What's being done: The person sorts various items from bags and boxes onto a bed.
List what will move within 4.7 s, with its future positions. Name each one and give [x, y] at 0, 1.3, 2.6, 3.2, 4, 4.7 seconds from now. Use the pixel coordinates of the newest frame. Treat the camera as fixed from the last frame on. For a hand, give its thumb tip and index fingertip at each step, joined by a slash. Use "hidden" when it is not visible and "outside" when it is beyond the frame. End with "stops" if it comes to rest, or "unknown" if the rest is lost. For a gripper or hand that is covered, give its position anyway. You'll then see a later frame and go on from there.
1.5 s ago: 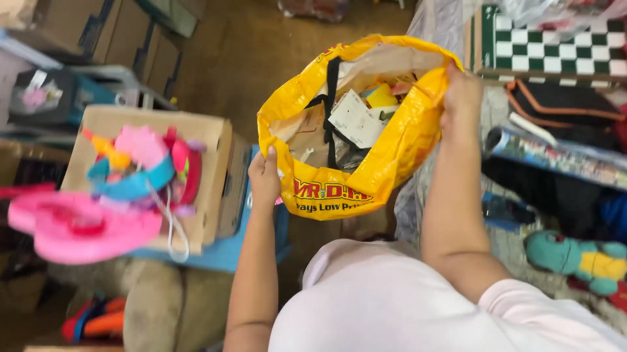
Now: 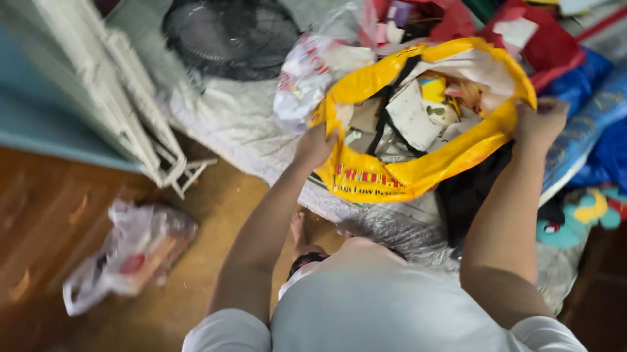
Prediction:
yellow MR.DIY shopping bag: [421, 122] [410, 124] [411, 102] [404, 101] [397, 92] [389, 102]
crumpled white wrapper: hidden [440, 110] [361, 15] [347, 57] [329, 8] [329, 8]
white plastic bag with red logo: [364, 119] [364, 119] [364, 119] [364, 119] [376, 99] [387, 79]
left hand: [339, 129]/[333, 127] [378, 84]/[377, 73] [359, 28]/[366, 4] [326, 72]/[332, 63] [378, 60]/[383, 50] [359, 35]/[376, 27]
right hand: [523, 102]/[540, 102] [435, 146]/[438, 134] [412, 83]/[421, 65] [398, 112]/[411, 105] [332, 68]/[344, 49] [393, 96]/[401, 97]

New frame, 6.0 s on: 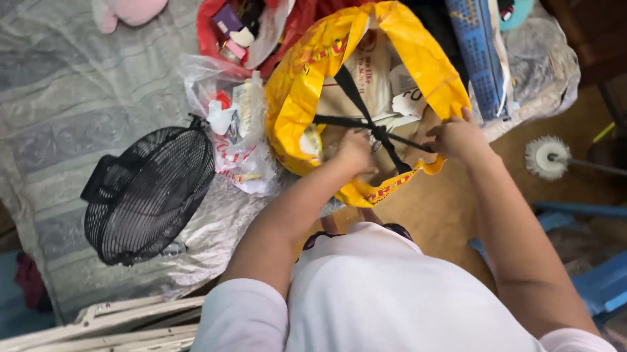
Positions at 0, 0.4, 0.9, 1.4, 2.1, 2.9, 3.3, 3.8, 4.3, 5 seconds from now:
yellow MR.DIY shopping bag: [364, 106] [353, 117] [344, 110] [331, 111] [333, 113] [327, 119] [322, 116] [319, 111] [310, 116] [311, 118]
cream cloth pouch: hidden hidden hidden hidden hidden hidden hidden [332, 94] [322, 96] [320, 175]
white plastic bag with red logo: [364, 68] [324, 72] [319, 58] [322, 72] [322, 72] [308, 72] [299, 67] [305, 67] [305, 67] [295, 75]
left hand: [374, 174]/[363, 148] [314, 131]/[318, 106] [311, 114]/[314, 83] [329, 129]/[329, 122] [320, 111]/[322, 96] [310, 97]/[307, 80] [289, 72]/[276, 55] [302, 124]/[299, 113] [293, 115]/[291, 106] [293, 115]/[281, 75]
right hand: [429, 146]/[432, 142] [411, 145]/[418, 138] [402, 125]/[432, 83] [378, 137]/[382, 113] [387, 134]/[383, 118] [385, 127]/[399, 94] [380, 119]/[403, 79] [355, 81]/[357, 91] [324, 118]/[338, 102] [336, 167]/[332, 166]

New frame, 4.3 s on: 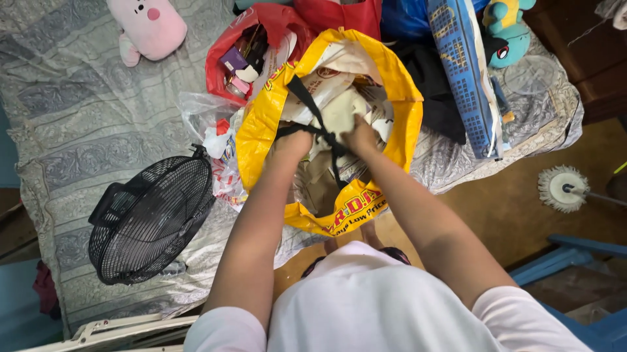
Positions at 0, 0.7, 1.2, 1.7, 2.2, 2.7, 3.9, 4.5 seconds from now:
yellow MR.DIY shopping bag: [328, 132] [329, 134] [323, 133] [314, 128] [310, 125] [314, 124] [318, 137] [312, 135]
small yellow and blue box: hidden hidden [316, 83] [316, 83] [316, 83] [316, 83] [311, 114] [418, 97]
cream cloth pouch: [341, 112] [334, 190] [318, 177] stops
white plastic bag with red logo: [321, 88] [315, 94] [286, 80] hidden hidden hidden hidden hidden
left hand: [312, 131]/[311, 122] [313, 131]/[303, 94] [284, 114]/[280, 90] [272, 109]/[269, 90] [269, 113]/[267, 91] [266, 109]/[262, 88] [265, 107]/[253, 96] [279, 122]/[264, 97]
right hand: [342, 134]/[356, 119] [352, 182]/[349, 181] [390, 104]/[397, 78] [380, 99]/[383, 75] [360, 97]/[340, 93] [319, 96]/[323, 77] [321, 135]/[321, 89] [393, 121]/[433, 88]

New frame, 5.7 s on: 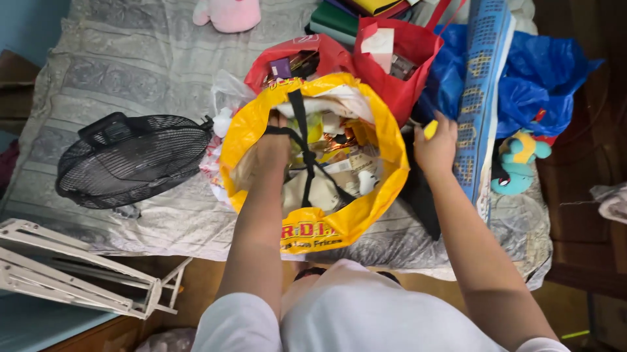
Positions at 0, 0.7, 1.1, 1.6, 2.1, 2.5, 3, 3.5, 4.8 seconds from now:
yellow MR.DIY shopping bag: [313, 161] [312, 164] [314, 164] [313, 166] [307, 174] [313, 170] [316, 170] [318, 173] [314, 179]
round yellow plastic cup: hidden hidden hidden [313, 131] [419, 124] [423, 126] [392, 136] stops
orange toy car: [338, 143] [338, 143] [338, 143] [338, 143] [338, 143] [338, 143] [338, 142] [345, 139] [441, 129]
left hand: [282, 132]/[281, 111] [278, 129]/[272, 108] [278, 120]/[270, 105] [278, 130]/[270, 110] [283, 125]/[277, 100] [285, 133]/[282, 113] [286, 140]/[279, 114] [283, 137]/[279, 114] [288, 144]/[281, 119]
right hand: [416, 133]/[444, 115] [316, 159]/[320, 147] [334, 158]/[350, 153] [311, 153]/[337, 136] [437, 136]/[439, 128] [405, 128]/[402, 125] [340, 150]/[337, 134] [341, 146]/[344, 140] [449, 145]/[441, 144]

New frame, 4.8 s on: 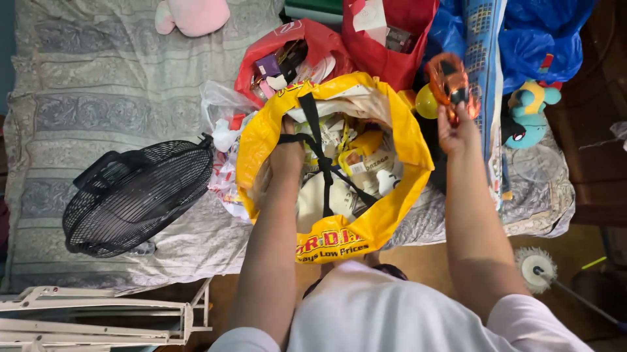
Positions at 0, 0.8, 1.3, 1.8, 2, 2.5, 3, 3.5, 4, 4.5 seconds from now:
yellow MR.DIY shopping bag: [333, 166] [330, 165] [340, 156] [336, 160] [333, 162] [331, 166] [331, 166] [333, 170] [329, 166] [314, 167]
orange toy car: [452, 86] [422, 99] stops
yellow toy truck body: hidden hidden hidden hidden [339, 158] [393, 97] stops
yellow toy loader scoop: hidden hidden hidden hidden hidden hidden hidden [372, 153] [399, 152] [453, 81]
left hand: [297, 136]/[285, 111] [295, 133]/[285, 111] [300, 153]/[301, 144] [302, 144]/[296, 109] [301, 142]/[293, 110] [297, 141]/[290, 110] [296, 139]/[287, 109] [303, 147]/[287, 111] [299, 141]/[292, 108] [287, 140]/[278, 113]
right hand: [464, 101]/[455, 102] [382, 129]/[367, 129] [367, 133]/[364, 119] [355, 154]/[358, 146] [344, 151]/[343, 145] [349, 133]/[358, 120] [321, 179]/[319, 171] [356, 163]/[351, 157] [408, 128]/[390, 132] [451, 70]/[436, 65]

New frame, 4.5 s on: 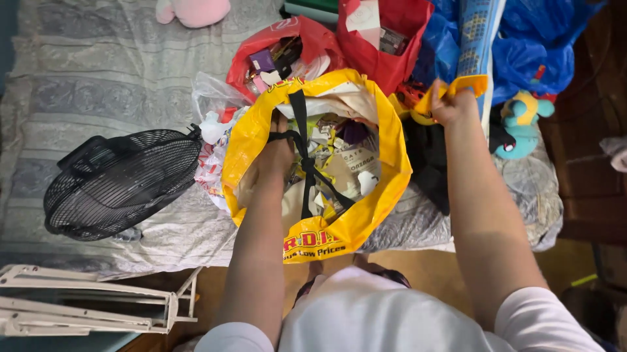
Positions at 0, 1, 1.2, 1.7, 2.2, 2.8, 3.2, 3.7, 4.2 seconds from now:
yellow MR.DIY shopping bag: [315, 166] [313, 175] [320, 169] [320, 173] [325, 170] [316, 171] [318, 170] [320, 173] [326, 175]
yellow toy loader scoop: [460, 90] [450, 82] stops
left hand: [290, 138]/[283, 110] [283, 142]/[281, 119] [283, 143]/[282, 122] [278, 148]/[271, 139] [280, 142]/[272, 131] [276, 143]/[267, 126] [278, 143]/[268, 121] [279, 143]/[269, 123] [280, 145]/[272, 133]
right hand: [459, 78]/[444, 73] [373, 133]/[369, 127] [343, 155]/[338, 149] [326, 131]/[328, 121] [361, 115]/[370, 108] [341, 136]/[341, 130] [344, 129]/[351, 124] [305, 141]/[307, 134] [317, 136]/[326, 131]

